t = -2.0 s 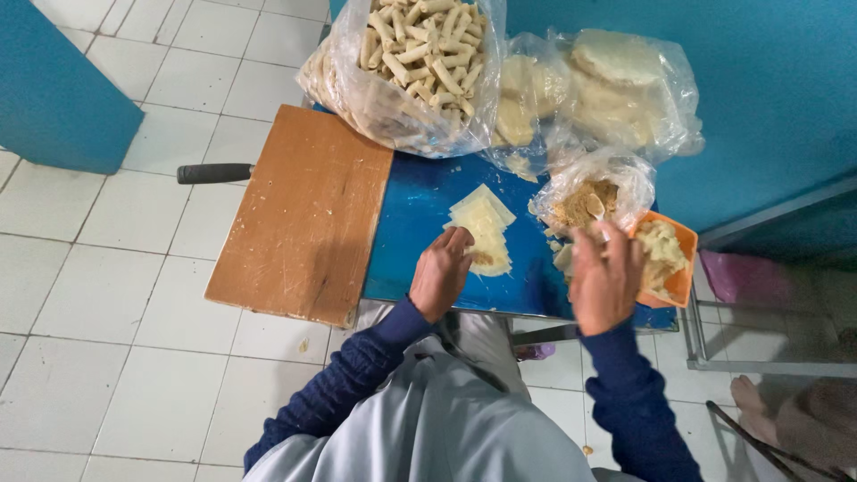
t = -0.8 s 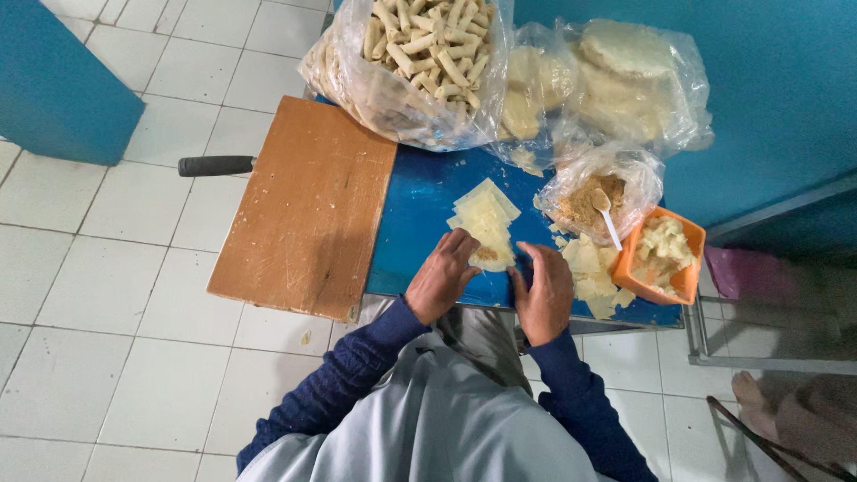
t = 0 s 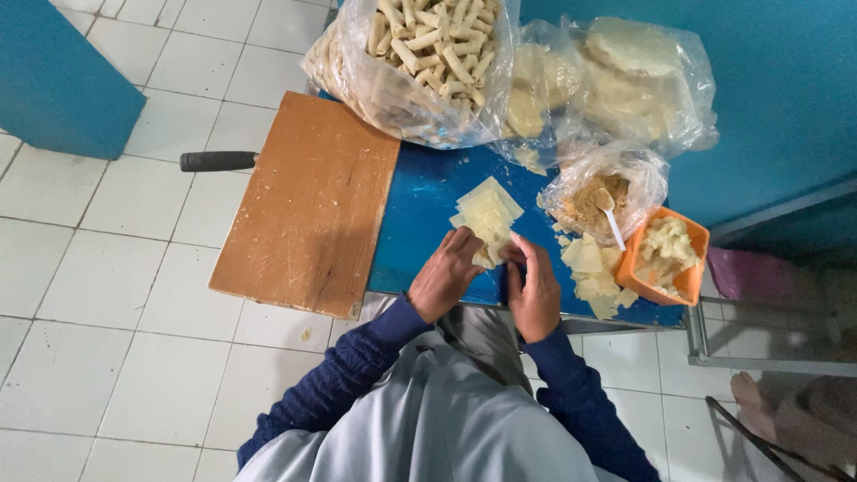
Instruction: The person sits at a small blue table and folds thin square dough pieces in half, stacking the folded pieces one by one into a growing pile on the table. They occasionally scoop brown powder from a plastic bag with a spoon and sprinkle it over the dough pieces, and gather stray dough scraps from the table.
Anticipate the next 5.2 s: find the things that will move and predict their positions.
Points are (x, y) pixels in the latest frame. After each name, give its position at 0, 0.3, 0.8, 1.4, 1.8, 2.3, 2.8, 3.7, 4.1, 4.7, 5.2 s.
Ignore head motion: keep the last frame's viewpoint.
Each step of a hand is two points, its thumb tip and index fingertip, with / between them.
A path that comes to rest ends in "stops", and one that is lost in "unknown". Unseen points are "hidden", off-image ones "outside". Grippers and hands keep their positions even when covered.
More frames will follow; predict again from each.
white plastic spoon: (611, 216) (611, 216) (611, 216) (611, 216) (611, 216) (611, 216) (611, 216) (611, 216) (610, 211) (614, 207) (588, 205)
thin dough wrapper: (490, 248) (490, 250) (488, 246) (489, 243) (490, 239) (497, 239) (497, 223) hidden hidden hidden hidden
left hand: (482, 272)/(483, 245) (482, 273)/(483, 246) (474, 242)/(479, 241) (486, 246)/(484, 245) (486, 236)/(482, 237) (484, 239)/(485, 234) (488, 275)/(489, 250) (491, 273)/(495, 244) (487, 273)/(492, 242) stops
right hand: (510, 264)/(513, 234) (502, 266)/(499, 251) (499, 243)/(502, 238) (494, 252)/(496, 244) (498, 243)/(501, 235) (508, 258)/(499, 234) (517, 226)/(499, 191) (617, 132)/(615, 114) (612, 225)/(622, 217) (620, 218)/(624, 218) (593, 211)/(592, 205)

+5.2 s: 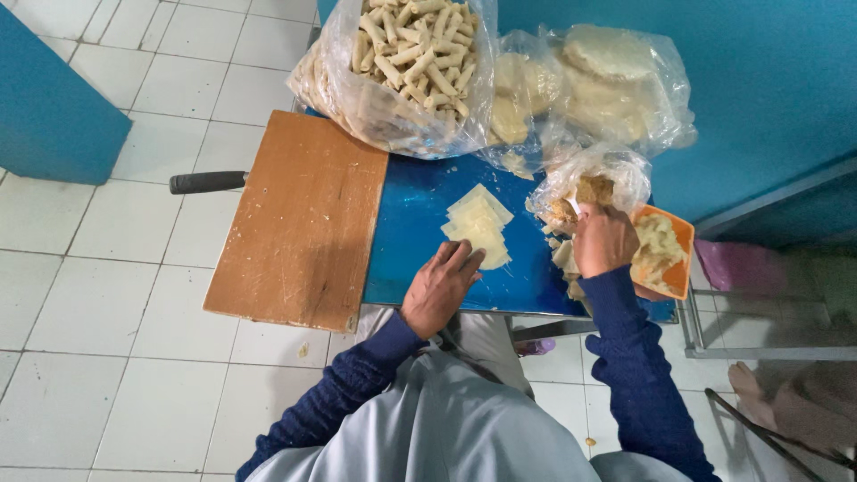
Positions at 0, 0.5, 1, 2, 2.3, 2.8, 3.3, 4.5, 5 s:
white plastic spoon: (576, 206) (579, 220) (506, 256) (505, 250) (567, 234) (595, 208) stops
left hand: (478, 280)/(483, 249) (464, 260)/(458, 243) (459, 257)/(478, 230) (454, 254)/(447, 243) (456, 251)/(454, 245) (462, 250)/(460, 248) (471, 251)/(472, 238) (470, 238)/(476, 238) (478, 243)/(476, 243)
right hand: (581, 211)/(580, 206) (591, 238)/(590, 230) (526, 263)/(519, 255) (528, 254)/(521, 246) (587, 252)/(583, 241) (514, 260)/(518, 252) (508, 258)/(506, 249) (493, 247)/(489, 240) (486, 253)/(487, 244)

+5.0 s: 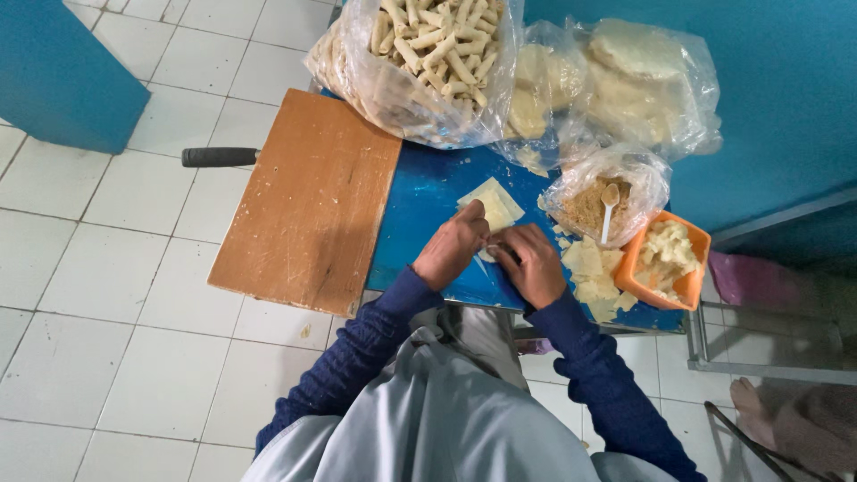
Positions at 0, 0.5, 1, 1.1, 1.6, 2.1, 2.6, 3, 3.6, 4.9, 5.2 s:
white plastic spoon: (608, 210) (608, 210) (608, 210) (608, 210) (608, 210) (608, 210) (608, 210) (611, 205) (595, 234) (513, 239) (510, 239)
thin dough wrapper: (489, 241) (491, 235) (491, 238) (488, 233) (495, 215) (517, 202) hidden hidden hidden hidden hidden
left hand: (487, 238)/(485, 238) (486, 228)/(483, 231) (470, 259)/(486, 241) (472, 263)/(483, 245) (482, 266)/(495, 237) (500, 275)/(498, 248) (499, 273)/(502, 243) (495, 273)/(500, 242) (494, 275)/(500, 242) (462, 232)/(459, 222) (465, 224)/(462, 224)
right hand: (493, 248)/(495, 240) (494, 242)/(496, 234) (507, 251)/(496, 232) (508, 248)/(495, 224) (516, 220)/(497, 186) (510, 191)/(516, 150) (622, 151)/(618, 136) (601, 227)/(615, 214) (603, 252)/(604, 241) (542, 257)/(529, 239) (544, 261)/(527, 241)

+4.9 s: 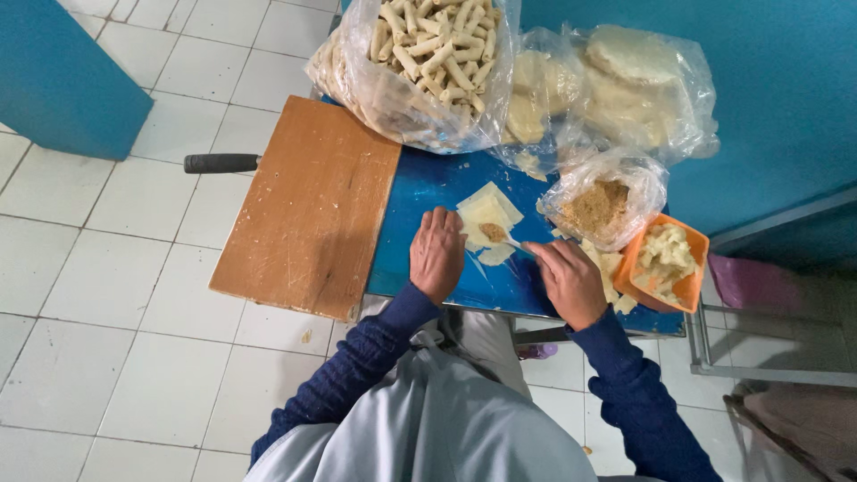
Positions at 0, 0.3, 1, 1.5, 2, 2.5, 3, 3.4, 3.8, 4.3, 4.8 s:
white plastic spoon: (513, 242) (510, 243) (519, 236) (611, 212) stops
left hand: (462, 236)/(458, 226) (464, 228)/(462, 229) (475, 234)/(473, 223) (485, 256)/(482, 229) (488, 269)/(487, 230) (489, 265)/(487, 230) (489, 267)/(488, 230) (486, 267)/(488, 231) (474, 247)/(489, 229) (485, 233)/(486, 230) (487, 220)/(482, 218)
right hand: (542, 261)/(528, 242) (544, 265)/(527, 245) (552, 254)/(539, 238) (605, 238)/(615, 220) (519, 250)/(524, 250) (521, 254)/(525, 246) (515, 246)/(512, 239) (501, 249)/(501, 240) (499, 236)/(502, 232) (492, 244)/(494, 235) (488, 236)/(495, 233)

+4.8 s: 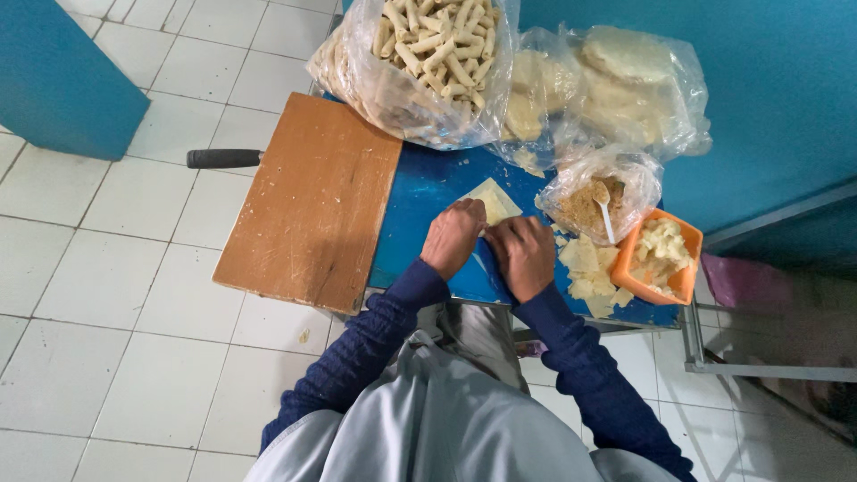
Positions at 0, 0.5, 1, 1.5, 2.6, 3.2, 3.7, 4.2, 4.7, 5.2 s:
left hand: (485, 218)/(481, 216) (481, 229)/(480, 226) (483, 217)/(483, 216) (482, 238)/(484, 226) (482, 221)/(486, 216) stops
right hand: (486, 233)/(493, 231) (488, 231)/(490, 225) (491, 238)/(492, 227) (490, 231)/(490, 224) (489, 223)/(489, 218) (504, 236)/(499, 219) (522, 244)/(502, 230) (523, 245)/(503, 232) (487, 227)/(492, 221) (494, 230)/(497, 216)

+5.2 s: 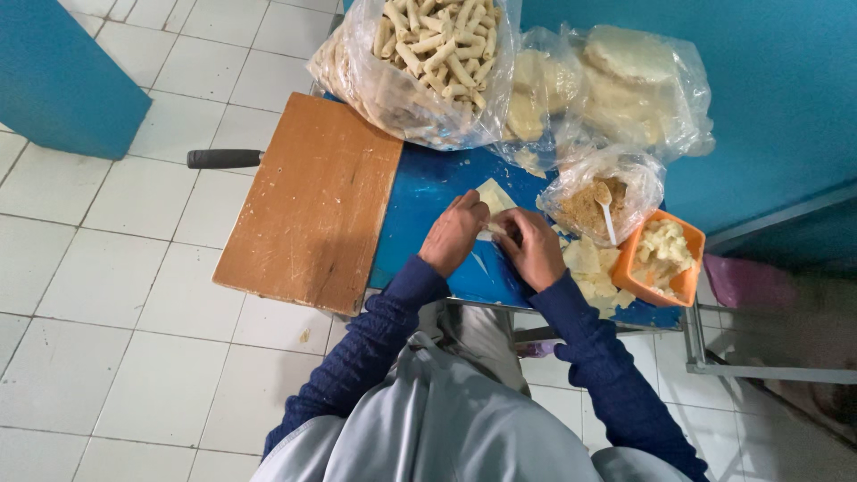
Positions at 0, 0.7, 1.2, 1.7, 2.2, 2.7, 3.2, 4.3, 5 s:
white plastic spoon: (607, 210) (607, 210) (607, 210) (607, 210) (607, 210) (607, 210) (607, 210) (608, 216) (598, 225)
thin dough wrapper: (487, 229) (486, 228) (490, 209) (489, 205) (511, 217) (489, 234) hidden hidden hidden
small stack of square dough wrappers: (494, 199) (494, 199) (494, 199) (494, 199) (494, 199) (494, 199) (494, 199) (512, 214) (498, 253)
left hand: (485, 225)/(485, 219) (470, 246)/(482, 229) (473, 261)/(483, 239) (486, 267)/(490, 242) (487, 240)/(484, 205) (484, 229)/(480, 225) (465, 207)/(454, 180) (499, 200)/(500, 190) (473, 243)/(467, 229)
right hand: (495, 230)/(499, 216) (499, 227)/(494, 216) (514, 218)/(494, 188) (492, 203)/(489, 178) (519, 207)/(511, 194) (500, 242)/(500, 230) (593, 105)/(578, 87) (608, 230)/(609, 217) (605, 249)/(605, 231)

